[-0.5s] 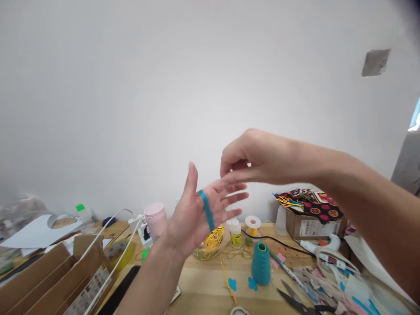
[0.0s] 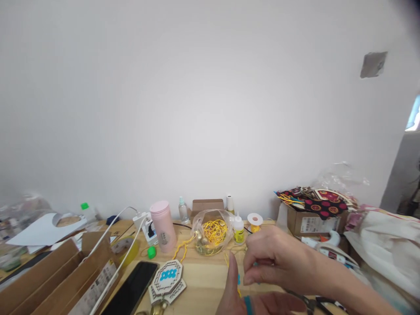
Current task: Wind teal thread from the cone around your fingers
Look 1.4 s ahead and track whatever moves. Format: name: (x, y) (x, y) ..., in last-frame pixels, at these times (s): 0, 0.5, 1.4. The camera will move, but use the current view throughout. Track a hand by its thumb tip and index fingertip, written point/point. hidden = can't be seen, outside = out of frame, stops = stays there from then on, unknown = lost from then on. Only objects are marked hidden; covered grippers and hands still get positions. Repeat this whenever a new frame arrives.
teal thread loops: (248, 305) (232, 274) (245, 282)
left hand: (235, 250)/(301, 308) (202, 221)/(249, 220) (230, 235)/(280, 261)
right hand: (244, 280)/(247, 279) (247, 279)/(243, 286) (235, 259)/(248, 259)

